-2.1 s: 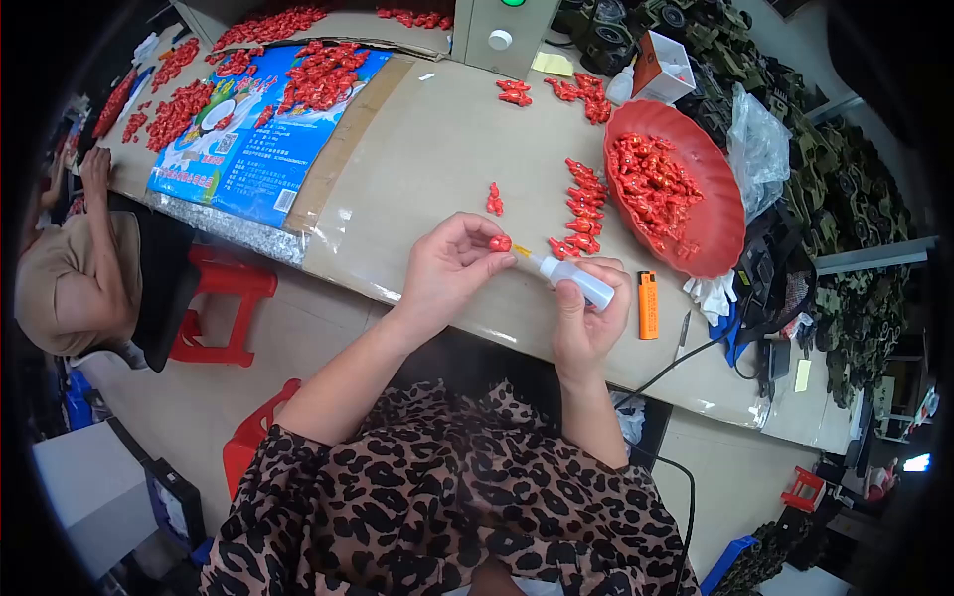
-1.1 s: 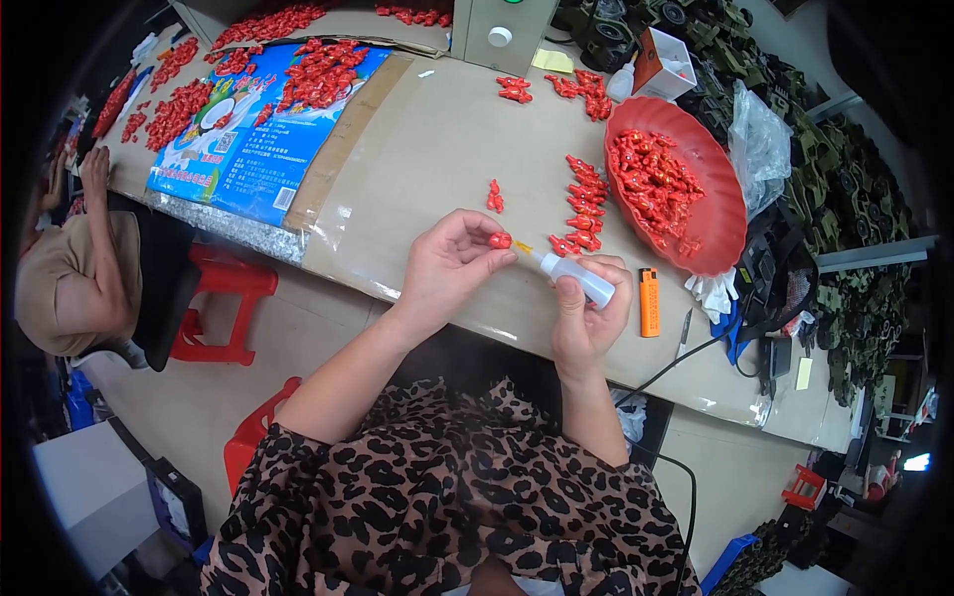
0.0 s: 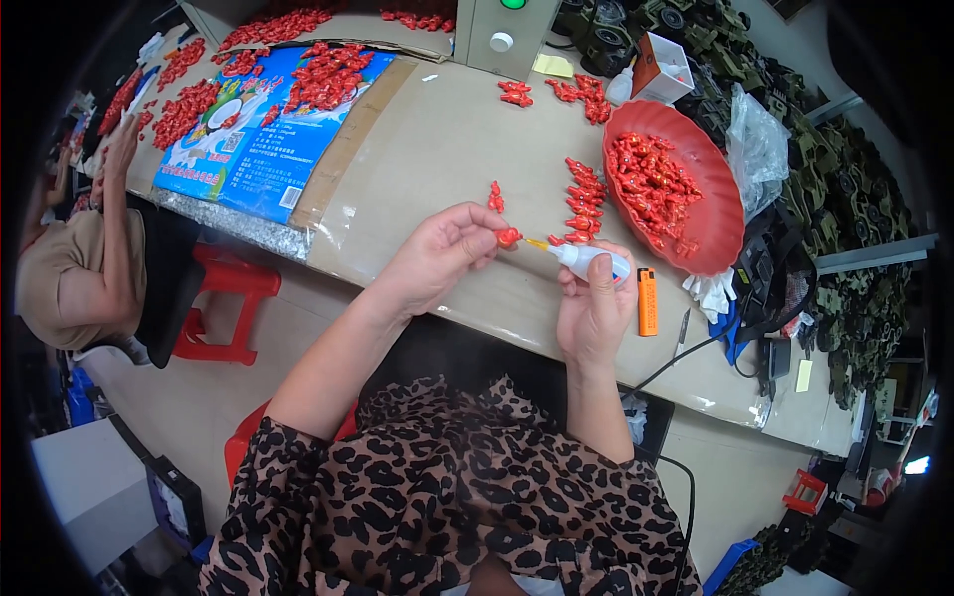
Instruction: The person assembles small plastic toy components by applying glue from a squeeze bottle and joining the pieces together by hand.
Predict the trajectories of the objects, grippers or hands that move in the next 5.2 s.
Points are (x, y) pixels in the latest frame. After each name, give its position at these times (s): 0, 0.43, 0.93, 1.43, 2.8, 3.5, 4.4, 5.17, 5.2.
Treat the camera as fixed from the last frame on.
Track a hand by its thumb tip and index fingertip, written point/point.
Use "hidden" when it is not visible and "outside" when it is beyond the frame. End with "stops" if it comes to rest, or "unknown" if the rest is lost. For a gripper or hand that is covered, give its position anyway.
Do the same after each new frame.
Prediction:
white glue bottle with yellow nozzle: (589, 262) (578, 270) stops
red plastic toy body: (507, 237) (489, 249) (489, 250) (488, 250) (488, 249) (502, 241) stops
left hand: (495, 234)/(506, 231) (486, 221)/(502, 245) (489, 221)/(499, 245) (486, 222)/(499, 244) (485, 222)/(497, 243) (493, 241)/(497, 235) (490, 240)/(489, 232) stops
right hand: (608, 259)/(600, 248) (577, 268)/(585, 255) (571, 270)/(582, 259) (569, 273)/(581, 262) (561, 277)/(577, 267) (554, 277)/(579, 269) (570, 271)/(588, 264) stops

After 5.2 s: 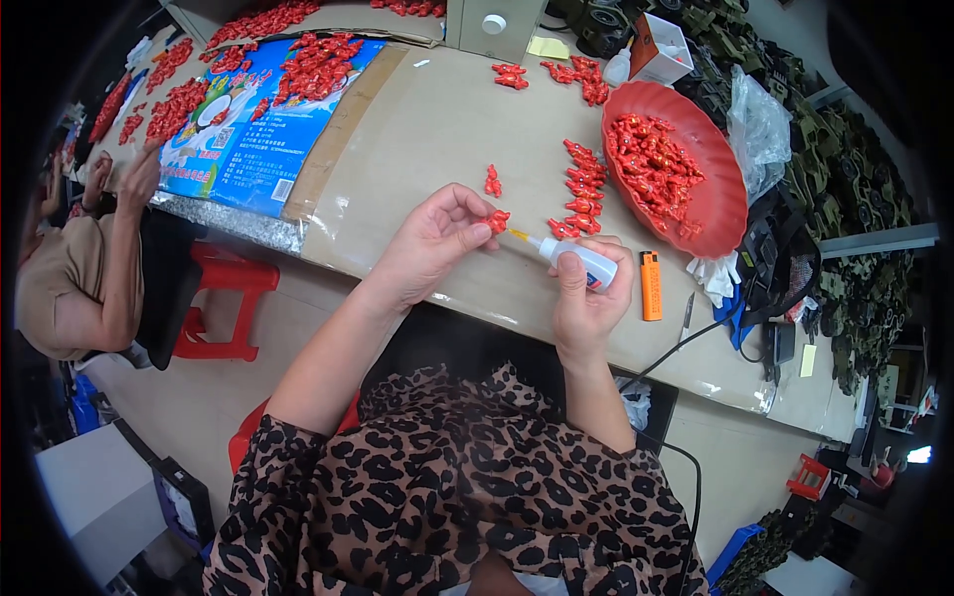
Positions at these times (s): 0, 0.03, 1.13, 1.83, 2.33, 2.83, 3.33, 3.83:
white glue bottle with yellow nozzle: (578, 259) (578, 260) (593, 247) (577, 253) (577, 254) (574, 257) (584, 249) (564, 245)
red plastic toy body: (496, 222) (496, 222) (488, 217) (487, 222) (487, 225) (486, 228) (485, 223) (540, 265)
left hand: (490, 229)/(485, 216) (490, 230)/(485, 216) (485, 226)/(488, 195) (494, 237)/(490, 206) (493, 241)/(486, 205) (492, 245)/(484, 205) (491, 241)/(488, 205) (535, 282)/(552, 263)
right hand: (567, 256)/(585, 249) (565, 256)/(584, 250) (611, 242)/(602, 233) (573, 249)/(583, 239) (571, 252)/(583, 241) (570, 255)/(581, 244) (594, 245)/(589, 234) (572, 254)/(566, 230)

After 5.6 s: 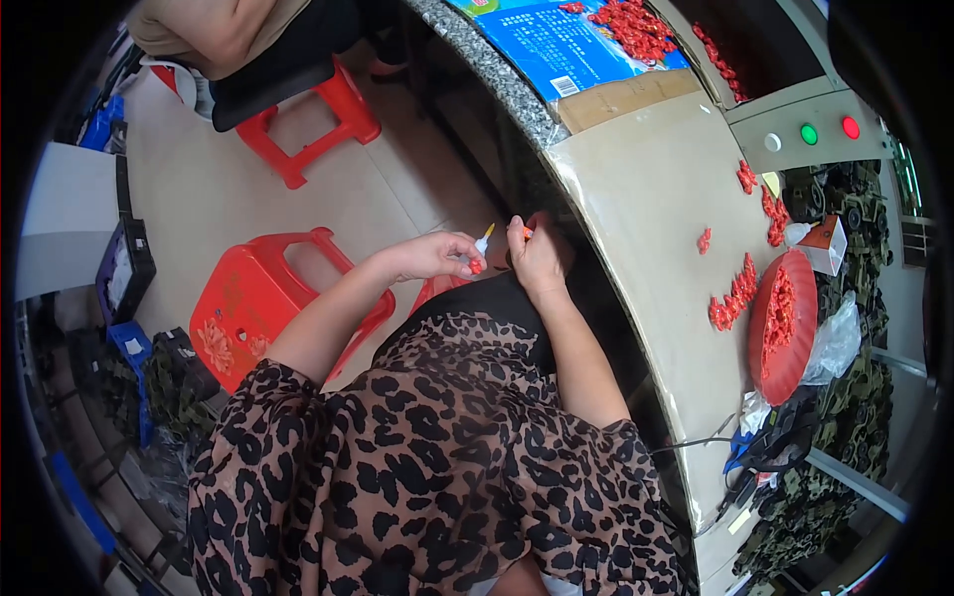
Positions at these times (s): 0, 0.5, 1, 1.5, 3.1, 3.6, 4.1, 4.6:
right hand: (515, 223)/(532, 230) (516, 222)/(534, 227) (516, 223)/(531, 228) (552, 209)/(540, 234) (530, 216)/(528, 232) (530, 216)/(528, 231) (529, 216)/(528, 231) (538, 220)/(532, 230)

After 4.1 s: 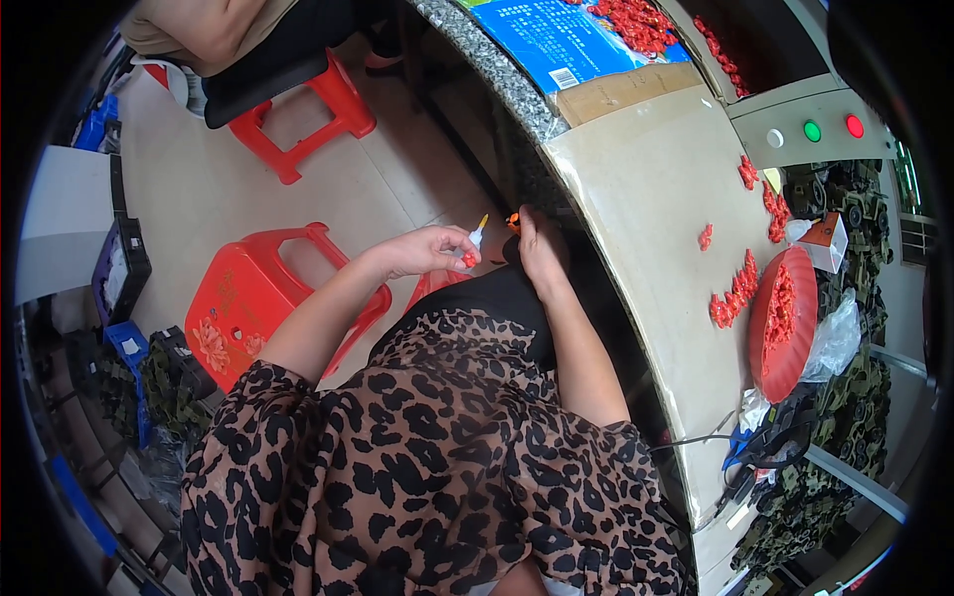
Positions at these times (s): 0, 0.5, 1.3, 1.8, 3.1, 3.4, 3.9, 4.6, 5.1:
white glue bottle with yellow nozzle: (473, 243) (475, 243) (636, 302) (696, 398) (696, 413) (696, 411) (689, 360) (701, 297) (691, 229)
red plastic toy body: (470, 259) (471, 256) (611, 315) (675, 407) (679, 415) (678, 413) (671, 358) (684, 292) (675, 229)
orange lighter: (514, 222) (530, 222) (706, 353) (711, 359) (711, 359) (711, 359) (701, 346) (737, 399) (737, 399)
crumpled white tissue: (753, 407) (753, 407) (753, 407) (748, 395) (720, 399) (746, 418) (746, 410) stops
bunch of red plastic toy pieces: (742, 277) (742, 277) (742, 277) (742, 277) (742, 277) (742, 277) (742, 277) (748, 274) (729, 292)
left hand: (468, 272)/(479, 266) (464, 269)/(477, 264) (595, 324)/(616, 325) (663, 409)/(676, 417) (671, 423)/(674, 427) (669, 421)/(673, 426) (659, 371)/(667, 366) (673, 311)/(681, 306) (666, 250)/(677, 245)
right hand: (527, 210)/(526, 225) (537, 214)/(530, 224) (688, 353)/(709, 342) (738, 409)/(749, 411) (735, 413)/(727, 401) (748, 428)/(746, 417) (680, 367)/(705, 358) (721, 288)/(752, 283) (705, 281)/(719, 286)

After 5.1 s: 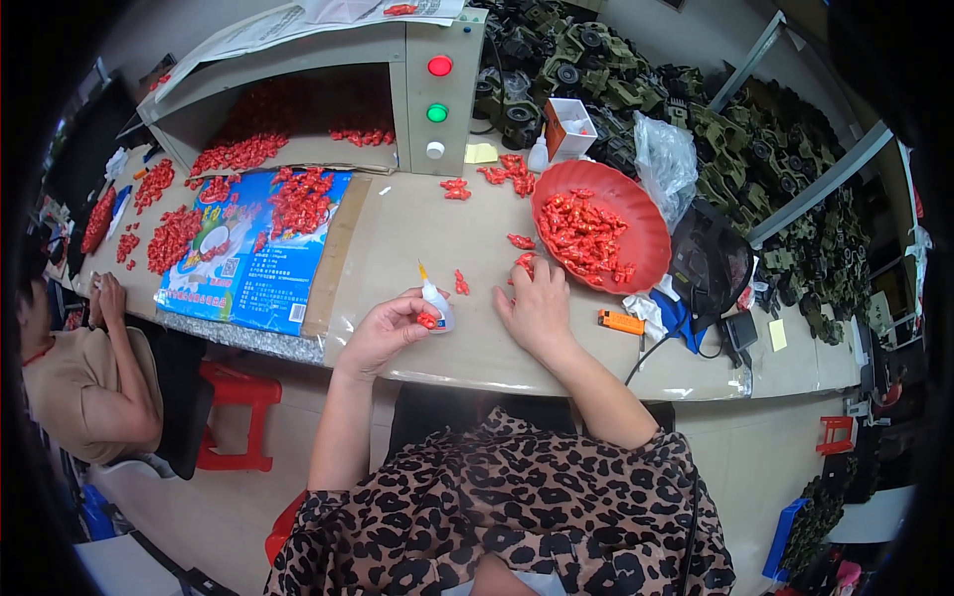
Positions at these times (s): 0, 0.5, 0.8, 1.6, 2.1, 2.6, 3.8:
white glue bottle with yellow nozzle: (435, 304) (435, 307) (434, 307) (442, 302) (482, 300) (521, 289) (529, 297)
red plastic toy body: (426, 319) (427, 323) (426, 323) (439, 320) (475, 318) (448, 283) (458, 301)
bunch of red plastic toy pieces: (540, 268) (572, 213) hidden hidden hidden hidden hidden
small bunch of red plastic toy pieces: (523, 250) (523, 250) (527, 245) (562, 233) hidden hidden hidden
left hand: (433, 338)/(441, 322) (434, 338)/(439, 324) (433, 340)/(438, 325) (442, 335)/(450, 323) (478, 334)/(487, 326) (451, 293)/(457, 278) (464, 311)/(459, 297)
right hand: (507, 294)/(520, 282) (564, 228)/(579, 224) (522, 257)/(525, 235) (547, 260)/(553, 236) (492, 285)/(476, 276) (534, 275)/(521, 266) (524, 298)/(529, 286)

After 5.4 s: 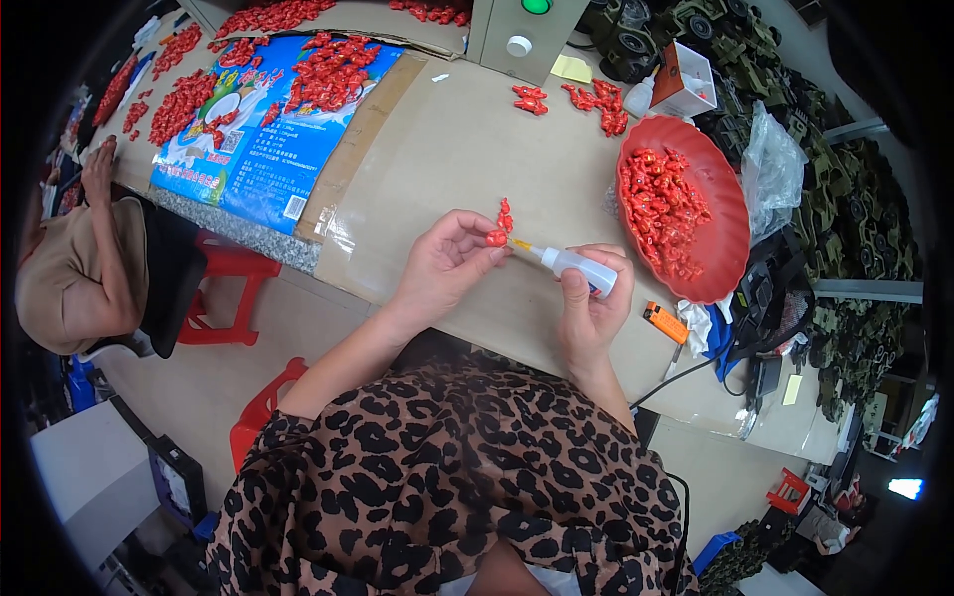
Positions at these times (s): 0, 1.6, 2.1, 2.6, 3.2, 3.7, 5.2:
white glue bottle with yellow nozzle: (580, 270) (582, 264) (579, 267) (594, 260) (586, 260) (584, 249) (592, 279)
red plastic toy body: (496, 237) (494, 248) (494, 246) (505, 233) (502, 231) (484, 228) (521, 259)
tiny red plastic toy part: (504, 218) (504, 218) (504, 218) (504, 218) (504, 218) (504, 218) (547, 260)
left hand: (500, 253)/(498, 231) (495, 217)/(509, 246) (491, 217)/(507, 245) (489, 224)/(507, 232) (488, 231)/(502, 224) (467, 221)/(482, 220) (506, 245)/(530, 250)
right hand: (568, 272)/(588, 256) (580, 261)/(585, 253) (577, 262)/(583, 251) (599, 256)/(598, 247) (587, 255)/(587, 246) (579, 248)/(591, 232) (556, 269)/(562, 256)

